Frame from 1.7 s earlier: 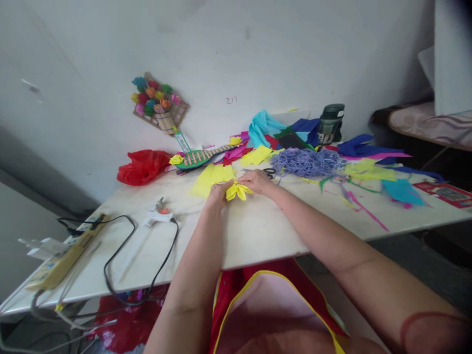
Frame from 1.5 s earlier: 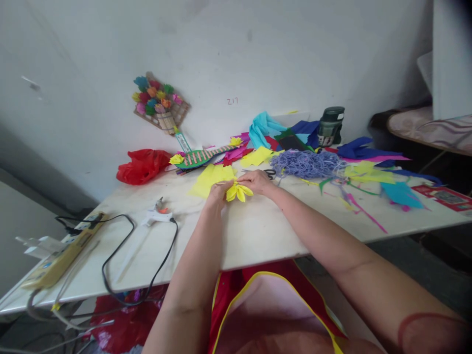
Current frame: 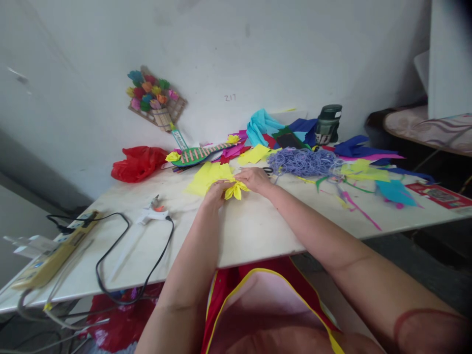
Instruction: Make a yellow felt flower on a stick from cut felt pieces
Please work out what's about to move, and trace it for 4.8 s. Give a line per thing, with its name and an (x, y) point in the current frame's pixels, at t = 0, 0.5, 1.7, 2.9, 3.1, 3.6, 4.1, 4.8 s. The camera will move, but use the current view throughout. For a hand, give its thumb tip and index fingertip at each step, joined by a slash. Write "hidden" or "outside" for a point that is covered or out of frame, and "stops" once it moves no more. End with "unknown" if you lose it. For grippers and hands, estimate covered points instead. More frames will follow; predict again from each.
yellow felt flower: (235, 189) (234, 188) (235, 189) (235, 186) (232, 184) (229, 181) (226, 178) (232, 177)
thin wooden stick: hidden hidden hidden (238, 176) (239, 175) (246, 172) (254, 172) (243, 163)
left hand: (237, 184)/(233, 183) (236, 181)/(233, 180) (235, 178)/(231, 182) (235, 183)/(233, 179) (233, 182)/(229, 176) (229, 179)/(223, 174) (225, 177)/(219, 171) (230, 175)/(225, 172)
right hand: (237, 178)/(233, 179) (237, 178)/(233, 179) (235, 181)/(231, 181) (238, 178)/(232, 175) (239, 178)/(233, 174) (247, 175)/(245, 175) (251, 176)/(256, 178) (240, 176)/(244, 177)

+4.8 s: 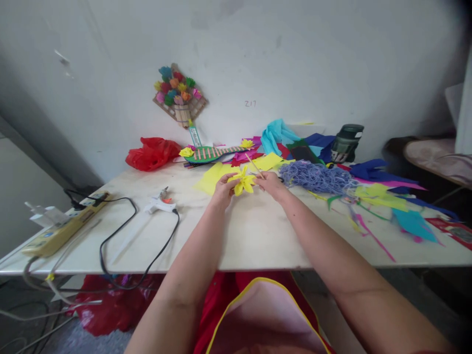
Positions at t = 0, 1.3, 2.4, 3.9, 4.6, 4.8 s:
yellow felt flower: (243, 181) (246, 194) stops
thin wooden stick: (256, 168) (252, 171) (249, 174) (249, 172) (246, 177) (246, 177)
left hand: (242, 179)/(237, 175) (245, 185)/(242, 178) (248, 187)/(243, 184) (246, 184)/(242, 184) (247, 189)/(243, 186) (247, 189)/(242, 188)

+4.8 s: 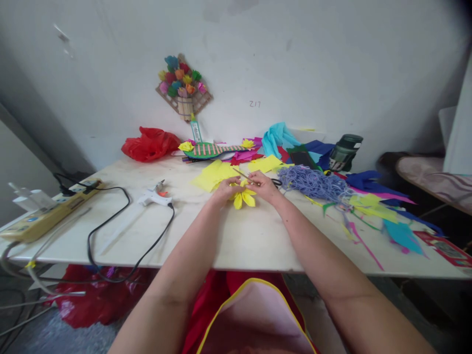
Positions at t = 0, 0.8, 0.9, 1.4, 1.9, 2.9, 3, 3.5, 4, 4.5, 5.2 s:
yellow felt flower: (244, 195) (244, 195) (243, 192) (245, 185) (244, 183) (245, 185) (245, 185) (247, 186) (246, 186) (247, 189) (248, 197)
thin wooden stick: (245, 177) (246, 176) (249, 174) (255, 170) (255, 170) (259, 162) (255, 165) (256, 166) (254, 169) (252, 174) (250, 174)
left hand: (245, 189)/(240, 187) (247, 187)/(241, 187) (243, 181)/(239, 178) (246, 187)/(238, 172) (243, 179)/(238, 172) (246, 190)/(245, 174) (246, 190)/(246, 175) (245, 193)/(250, 178) (244, 193)/(250, 176) (247, 191)/(245, 176) (248, 188)/(248, 180)
right hand: (244, 187)/(246, 185) (245, 185)/(249, 186) (247, 184)/(251, 185) (254, 180)/(254, 176) (254, 180)/(256, 178) (255, 176)/(255, 175) (254, 177)/(253, 176) (255, 177)/(256, 181) (255, 180)/(255, 183) (253, 178)/(256, 184) (249, 182)/(255, 186)

